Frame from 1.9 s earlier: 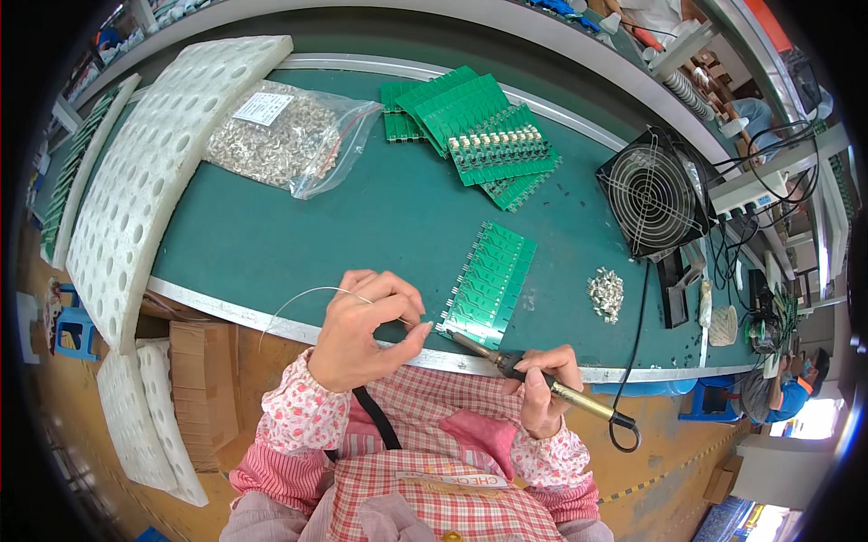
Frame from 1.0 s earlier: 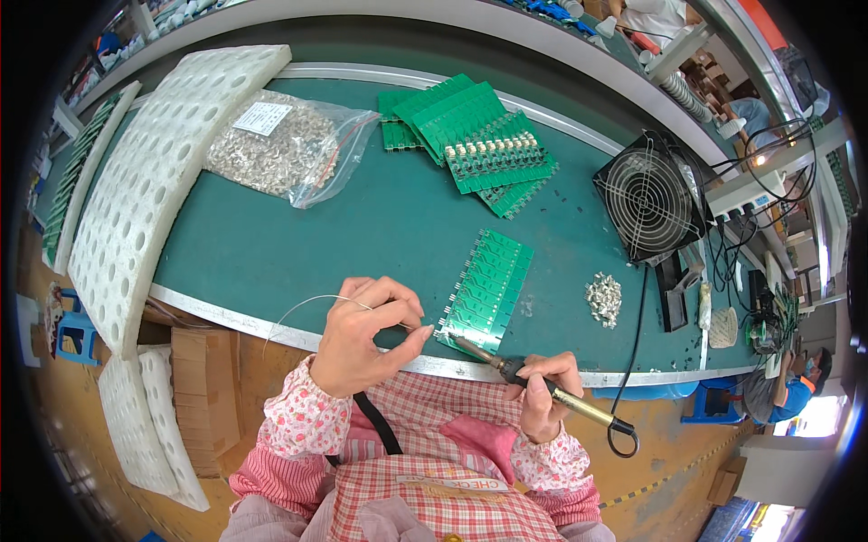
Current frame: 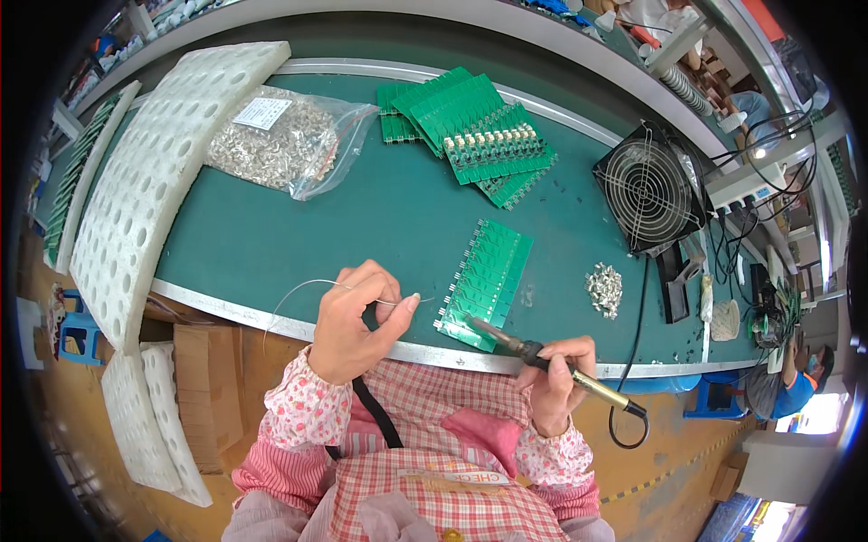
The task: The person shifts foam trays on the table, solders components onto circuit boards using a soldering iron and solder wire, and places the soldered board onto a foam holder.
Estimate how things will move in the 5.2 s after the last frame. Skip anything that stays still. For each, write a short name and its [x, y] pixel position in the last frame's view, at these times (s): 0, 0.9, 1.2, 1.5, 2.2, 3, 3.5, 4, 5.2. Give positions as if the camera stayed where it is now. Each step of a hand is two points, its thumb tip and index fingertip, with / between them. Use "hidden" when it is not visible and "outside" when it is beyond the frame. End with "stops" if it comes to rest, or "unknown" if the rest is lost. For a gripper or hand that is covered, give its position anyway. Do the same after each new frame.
soldering iron: [553, 364] [555, 318] [586, 317] [577, 314] [564, 318] [560, 321] [561, 323] [571, 319] [564, 330]
solder wire: [330, 282] [341, 340] [363, 241] [373, 236] [379, 240] [378, 238] [378, 236] hidden hidden
green circuit board panel: [486, 283] [486, 268] [427, 266] [425, 278] [430, 285] [431, 283] [431, 282] [385, 211] [92, 239]
left hand: [410, 302]/[380, 316] [443, 320]/[443, 288] [355, 293]/[371, 263] [358, 286]/[376, 264] [362, 289]/[378, 267] unknown
right hand: [549, 356]/[541, 351] [507, 310]/[561, 284] [547, 316]/[582, 293] [543, 316]/[571, 293] [533, 319]/[556, 299] [526, 317]/[551, 296] [529, 319]/[553, 299] [546, 314]/[565, 289] [544, 316]/[573, 284]

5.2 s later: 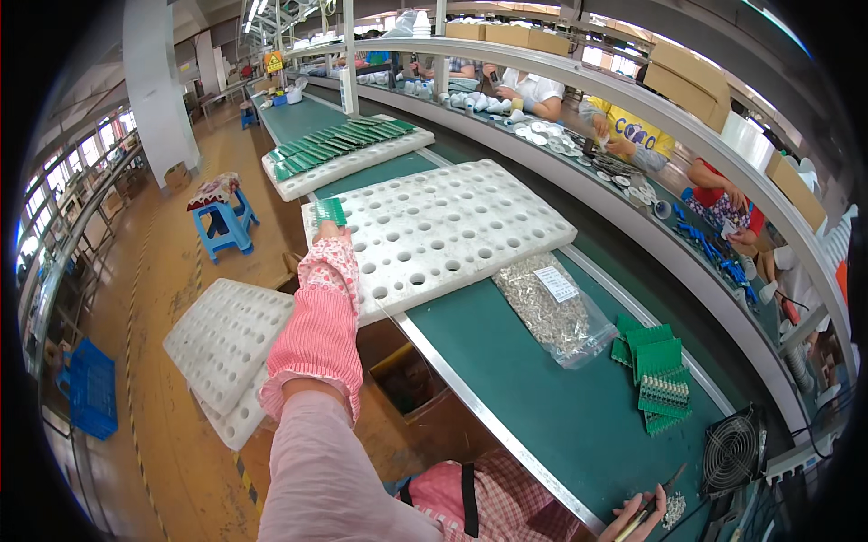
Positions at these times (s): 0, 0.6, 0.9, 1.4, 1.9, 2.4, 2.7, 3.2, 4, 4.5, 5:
soldering iron: [648, 509] [642, 508] [640, 511] [639, 509] [641, 509] [635, 513] [638, 509] outside [635, 512] [665, 501] [643, 455]
solder wire: hidden hidden [409, 254] [430, 237] [418, 242] [461, 267] [598, 344] [639, 353] hidden hidden [509, 477]
green circuit board panel: [330, 211] [348, 194] stops
green circuit board panel: [665, 394] [665, 394] [665, 394] [665, 394] [665, 394] [665, 394] [665, 394] [665, 387] [677, 381] [617, 456] [589, 488]
white foam tray with holes: [437, 228] [433, 226] [438, 223] [469, 206] [452, 215] [449, 222] stops
left hand: [326, 215]/[327, 217] [448, 266]/[441, 250] [450, 283]/[452, 260] [458, 261]/[462, 241] [442, 265]/[446, 247] [489, 279]/[490, 273] [629, 379]/[625, 369] [649, 408]/[663, 375] [667, 376]/[675, 374] [554, 473]/[553, 463] [529, 511]/[572, 504]
right hand: [643, 497]/[667, 485] [634, 499]/[652, 488] [632, 499]/[650, 489] [631, 500]/[649, 489] [632, 499]/[649, 489] [631, 500]/[649, 489] [626, 496]/[649, 487] [633, 539]/[653, 532] [622, 496]/[653, 486] [653, 484]/[678, 473] [621, 455]/[645, 426]

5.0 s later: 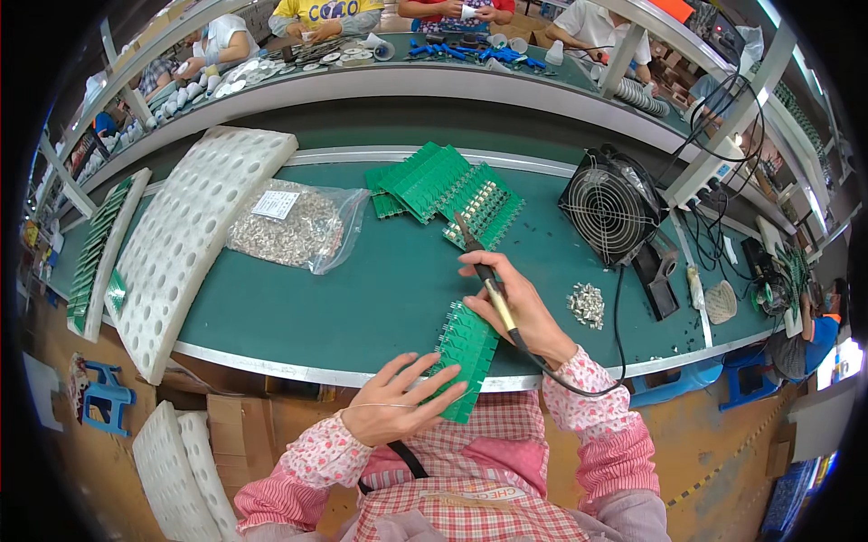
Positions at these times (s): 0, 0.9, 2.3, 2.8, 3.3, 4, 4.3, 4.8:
soldering iron: [492, 287] [537, 354] [523, 322] [521, 331] [524, 325] [519, 330] [541, 316] [531, 328]
solder wire: [380, 405] [354, 333] [347, 285] [346, 284] [346, 284] [347, 286] [343, 291] [354, 312]
green circuit board panel: [461, 360] [468, 343] stops
left hand: [436, 416]/[461, 386] [430, 359]/[419, 353] [416, 317]/[396, 313] [417, 316]/[397, 312] [417, 316]/[397, 312] [419, 314]/[400, 311] [405, 306]/[390, 307] [422, 328]/[405, 329]
right hand: [468, 304]/[466, 259] [513, 369]/[514, 356] [513, 319]/[518, 310] [504, 330]/[512, 322] [511, 326]/[516, 316] [504, 331]/[507, 323] [535, 312]/[530, 307] [525, 318]/[520, 317]

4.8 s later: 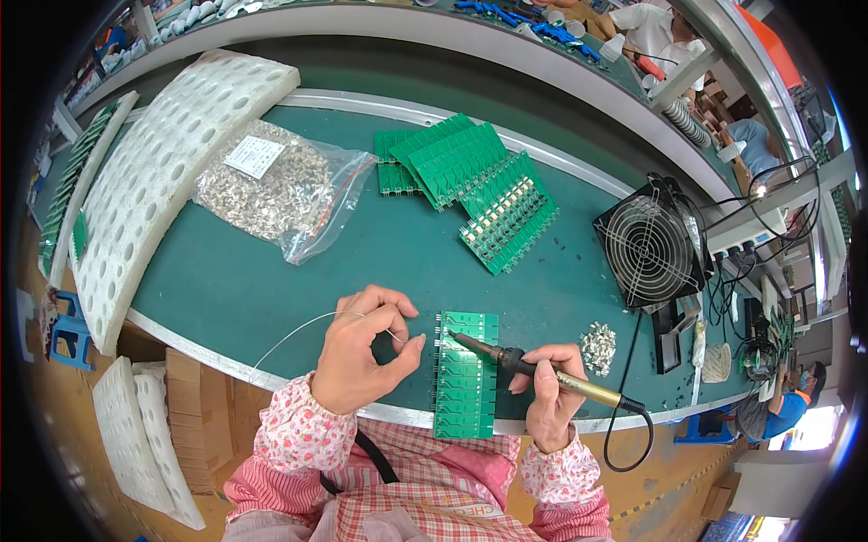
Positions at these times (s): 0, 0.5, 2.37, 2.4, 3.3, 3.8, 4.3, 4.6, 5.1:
soldering iron: [542, 373] [539, 371] [554, 377] [548, 377] [537, 386] [539, 381] [536, 385] [536, 382] [521, 410]
solder wire: [335, 313] [337, 315] [343, 332] [343, 332] [344, 333] [344, 331] [345, 333] [348, 329] [340, 331]
right hand: [539, 361]/[532, 356] [533, 361]/[527, 356] [548, 367]/[544, 361] [543, 368]/[540, 362] [521, 377]/[523, 371] [528, 373]/[528, 368] [521, 376]/[522, 370] [521, 375]/[521, 368] [487, 419]/[507, 391]

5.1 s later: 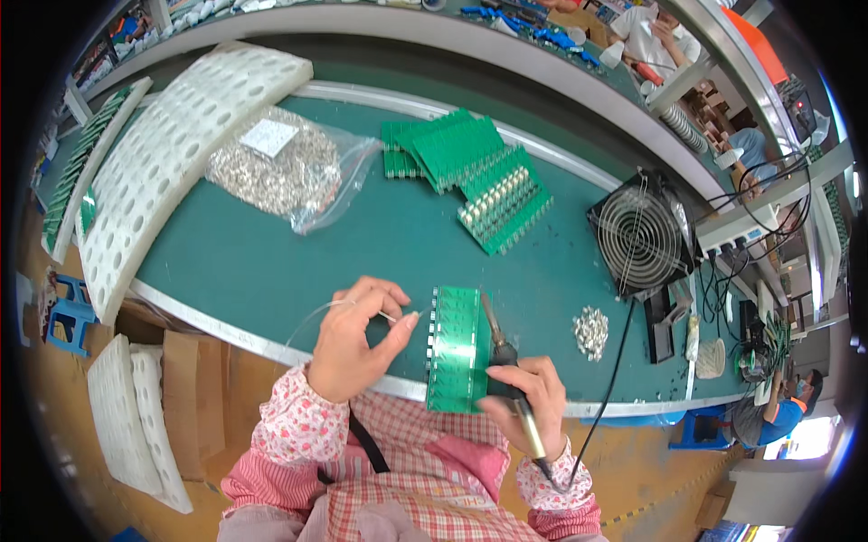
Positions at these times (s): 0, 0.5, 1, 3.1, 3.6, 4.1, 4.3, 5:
soldering iron: [514, 386] [478, 374] [557, 350] [526, 359] [524, 358] [524, 354] [524, 355] [536, 359]
solder wire: [339, 302] [356, 368] [328, 281] [334, 284] [333, 284] [335, 284] [336, 285] [328, 292]
green circuit board panel: [457, 350] [454, 322] stops
left hand: [407, 323]/[393, 321] [430, 396]/[424, 386] [399, 301]/[382, 307] [407, 309]/[388, 315] [410, 306]/[389, 314] [410, 308]/[393, 314] [410, 307]/[394, 312] [401, 314]/[385, 317]
right hand: [479, 396]/[500, 366] [455, 393]/[460, 367] [544, 337]/[549, 325] [509, 348]/[518, 340] [511, 348]/[516, 343] [506, 346]/[516, 338] [511, 343]/[516, 339] [524, 347]/[531, 341]

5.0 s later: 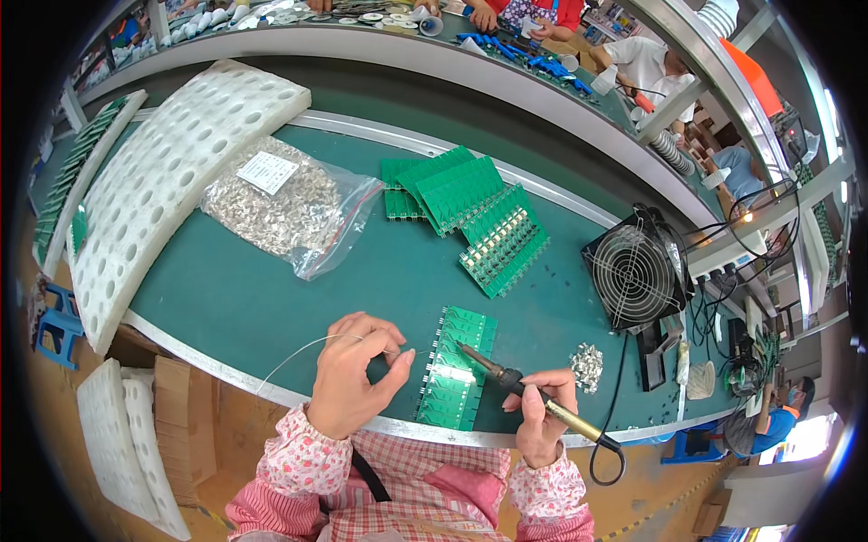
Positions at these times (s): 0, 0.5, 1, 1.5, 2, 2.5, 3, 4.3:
soldering iron: [536, 397] [524, 407] [521, 408] [517, 412] [520, 413] [518, 410] [521, 411] [669, 395]
solder wire: [332, 336] [337, 340] [338, 342] [340, 342] [340, 338] [343, 341] [340, 341] [391, 387]
left hand: [405, 358]/[390, 362] [405, 361]/[391, 367] [407, 363]/[393, 369] [405, 365]/[392, 368] [404, 361]/[392, 364] [408, 364]/[395, 363] [404, 362]/[393, 360] [397, 409]/[375, 410]
right hand: [524, 387]/[530, 380] [509, 398]/[517, 390] [506, 399]/[514, 393] [501, 403]/[510, 396] [503, 406]/[514, 398] [501, 402]/[511, 394] [508, 404]/[518, 398] [667, 377]/[675, 369]

